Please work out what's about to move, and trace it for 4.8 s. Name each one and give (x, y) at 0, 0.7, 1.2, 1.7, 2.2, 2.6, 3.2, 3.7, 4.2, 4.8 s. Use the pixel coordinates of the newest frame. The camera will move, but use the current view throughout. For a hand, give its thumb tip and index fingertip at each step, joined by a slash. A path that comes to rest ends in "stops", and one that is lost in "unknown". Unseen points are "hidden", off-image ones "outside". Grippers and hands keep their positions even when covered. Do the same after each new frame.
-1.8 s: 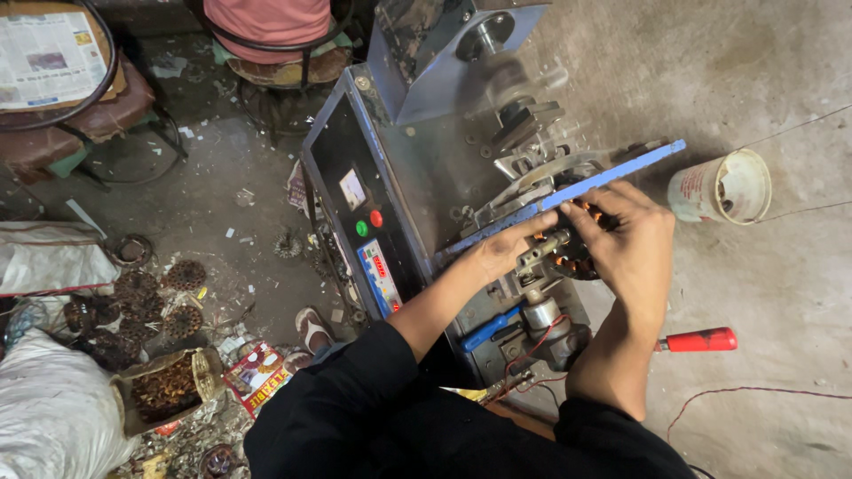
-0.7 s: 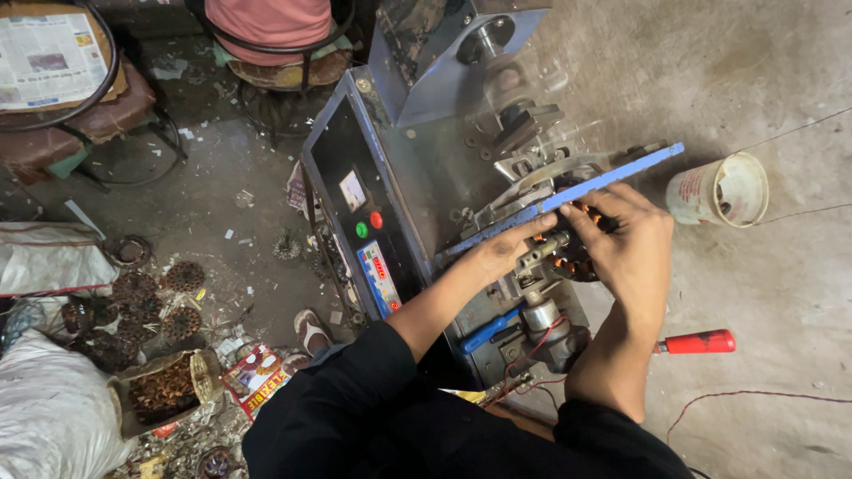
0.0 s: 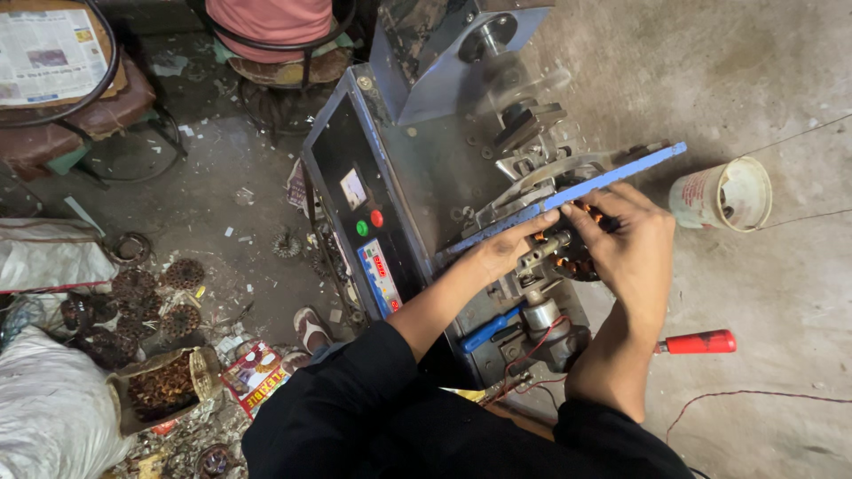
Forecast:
copper-wound fan stator with shaft: (575, 243) (576, 245) (575, 243) (575, 245) (575, 244) (575, 245) (577, 238) (552, 239) (559, 234) (560, 234)
left hand: (551, 218)/(557, 201) (551, 219)/(560, 204) (552, 219)/(564, 204) (547, 217)/(556, 203) (550, 218)/(560, 204) (552, 217)/(563, 202) (539, 219)/(551, 211) (471, 239)/(486, 215) (613, 4)/outside (455, 75)/(456, 83)
right hand: (570, 209)/(580, 191) (571, 210)/(579, 192) (569, 208)/(579, 190) (572, 210)/(580, 192) (571, 209)/(579, 192) (570, 210)/(578, 192) (570, 204)/(580, 186) (560, 215)/(568, 194) (559, 209)/(567, 188) (555, 212)/(561, 193)

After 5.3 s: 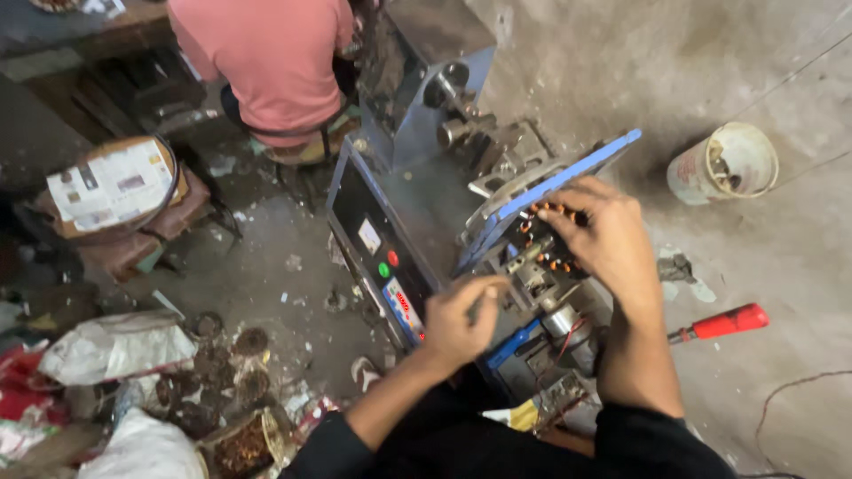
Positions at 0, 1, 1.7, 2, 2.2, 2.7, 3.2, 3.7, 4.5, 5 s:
copper-wound fan stator with shaft: (555, 239) (580, 281) (511, 281) (531, 298) (537, 314) (450, 288) (475, 320) (491, 325) (371, 280) (316, 274)
left hand: (495, 287)/(501, 268) (559, 315)/(564, 249) (484, 268)/(483, 233) (513, 281)/(514, 248) (518, 302)/(517, 263) (428, 273)/(427, 252) (464, 303)/(459, 277) (482, 325)/(474, 284) (383, 285)/(360, 262) (330, 282)/(309, 259)
right hand: (546, 216)/(548, 194) (576, 273)/(600, 235) (565, 250)/(550, 234) (587, 234)/(577, 252) (576, 234)/(571, 247) (568, 265)/(554, 254) (572, 250)/(564, 268) (556, 297)/(536, 254) (431, 341)/(426, 336) (370, 335)/(372, 329)

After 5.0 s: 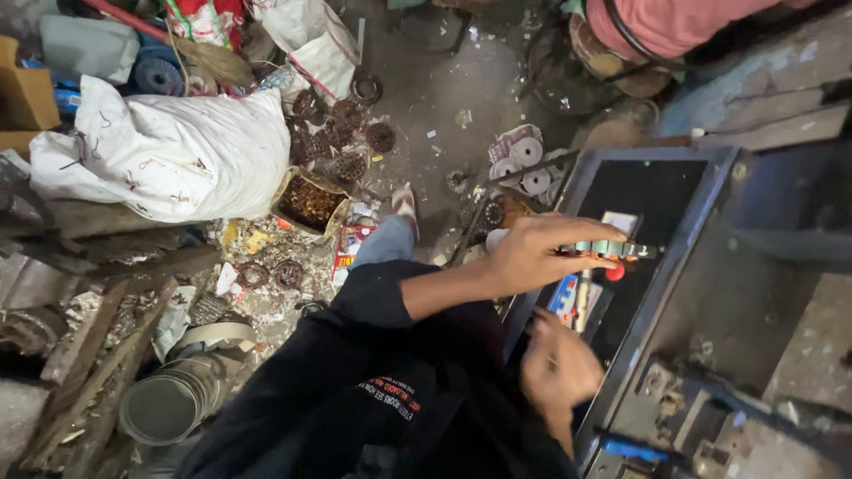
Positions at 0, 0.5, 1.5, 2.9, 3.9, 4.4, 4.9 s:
copper-wound fan stator with shaft: (602, 250) (555, 69) outside hidden hidden hidden hidden
unwound fan stator with white slot insulation: (458, 182) hidden hidden hidden (457, 174) (481, 137) (572, 127)
left hand: (602, 267)/(617, 236) (562, 65)/(571, 34) outside (350, 83)/(354, 99) (442, 152)/(442, 153) (431, 111)/(427, 110) (555, 139)/(582, 101)
right hand: (555, 319)/(555, 310) (568, 109)/(539, 123) outside (538, 124)/(540, 113) (457, 166)/(460, 170) (478, 153)/(467, 160) (533, 164)/(523, 177)

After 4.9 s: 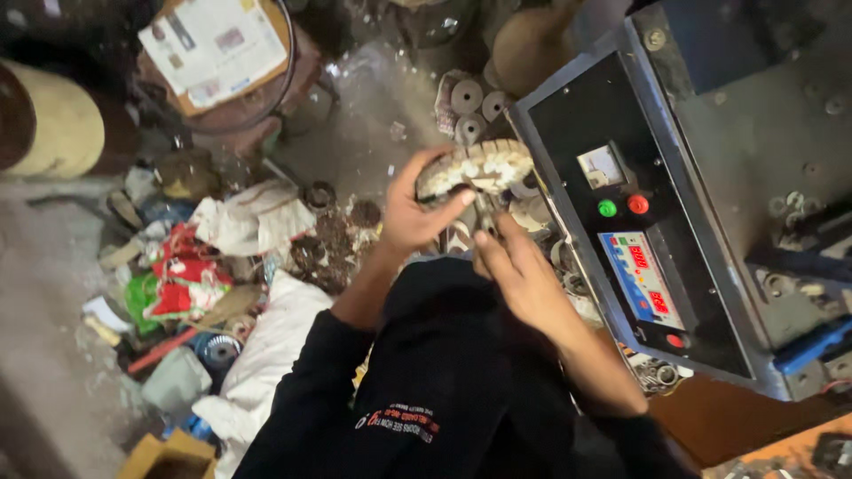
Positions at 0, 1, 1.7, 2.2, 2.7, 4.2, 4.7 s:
unwound fan stator with white slot insulation: (475, 170) (655, 322) (810, 373) (836, 349) outside outside outside
left hand: (474, 194)/(460, 143) (645, 325)/(643, 269) (816, 390)/(815, 336) (837, 348)/(836, 296) outside outside outside
right hand: (481, 238)/(485, 245) (704, 360)/(782, 331) (818, 385)/outside outside outside outside outside

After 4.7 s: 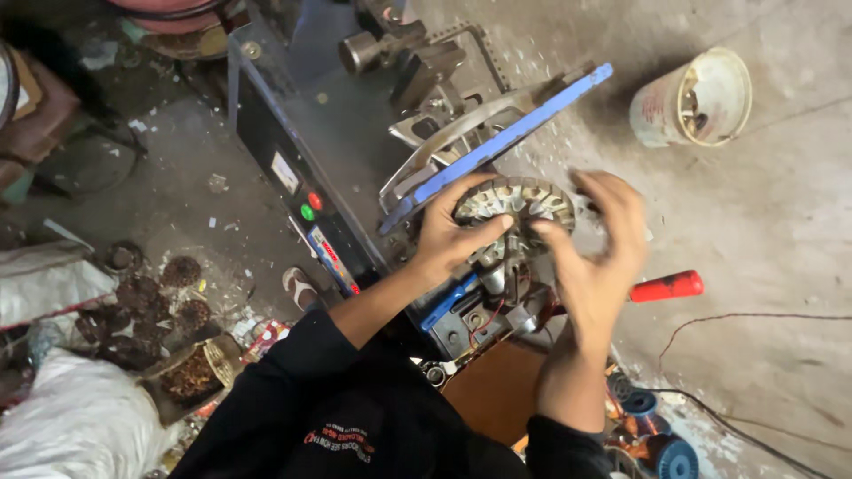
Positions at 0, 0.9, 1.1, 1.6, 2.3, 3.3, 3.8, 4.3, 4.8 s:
unwound fan stator with white slot insulation: (514, 216) (529, 210) (533, 203) (529, 184) (546, 163) (531, 177) (532, 175) (556, 162) (561, 176)
left hand: (506, 221)/(502, 183) (492, 191)/(515, 168) (488, 178)/(509, 165) (456, 188)/(493, 163) (490, 141)/(503, 128) (344, 273)/(322, 231) (435, 236)/(452, 209) (510, 151)/(531, 135) (513, 168)/(531, 154)
right hand: (542, 221)/(579, 189) (527, 203)/(564, 172) (528, 193)/(565, 158) (515, 166)/(546, 130) (511, 146)/(549, 108) (509, 160)/(546, 111) (504, 153)/(541, 120) (506, 150)/(543, 119) (516, 164)/(543, 125)

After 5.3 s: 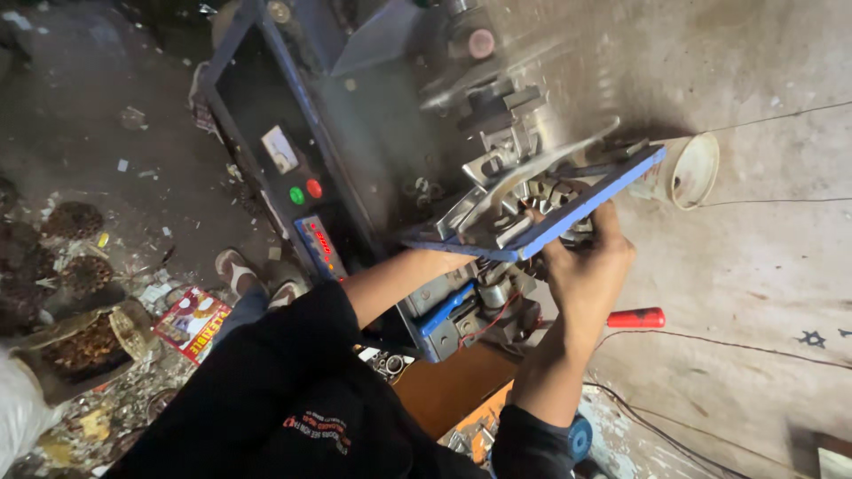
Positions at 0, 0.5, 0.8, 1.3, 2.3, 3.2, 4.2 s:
unwound fan stator with white slot insulation: (559, 221) (539, 197) (524, 174) (537, 185) (548, 190) (544, 183) (538, 192)
left hand: (497, 195)/(524, 193) (490, 179)/(508, 170) (491, 161)/(500, 148) (493, 162)/(503, 155) (507, 173)/(518, 162) (505, 174)/(513, 162) (497, 167)/(506, 157)
right hand: (534, 216)/(571, 195) (525, 196)/(564, 168) (517, 181)/(553, 152) (524, 188)/(566, 157) (528, 184)/(573, 156) (526, 182)/(565, 158) (526, 188)/(563, 162)

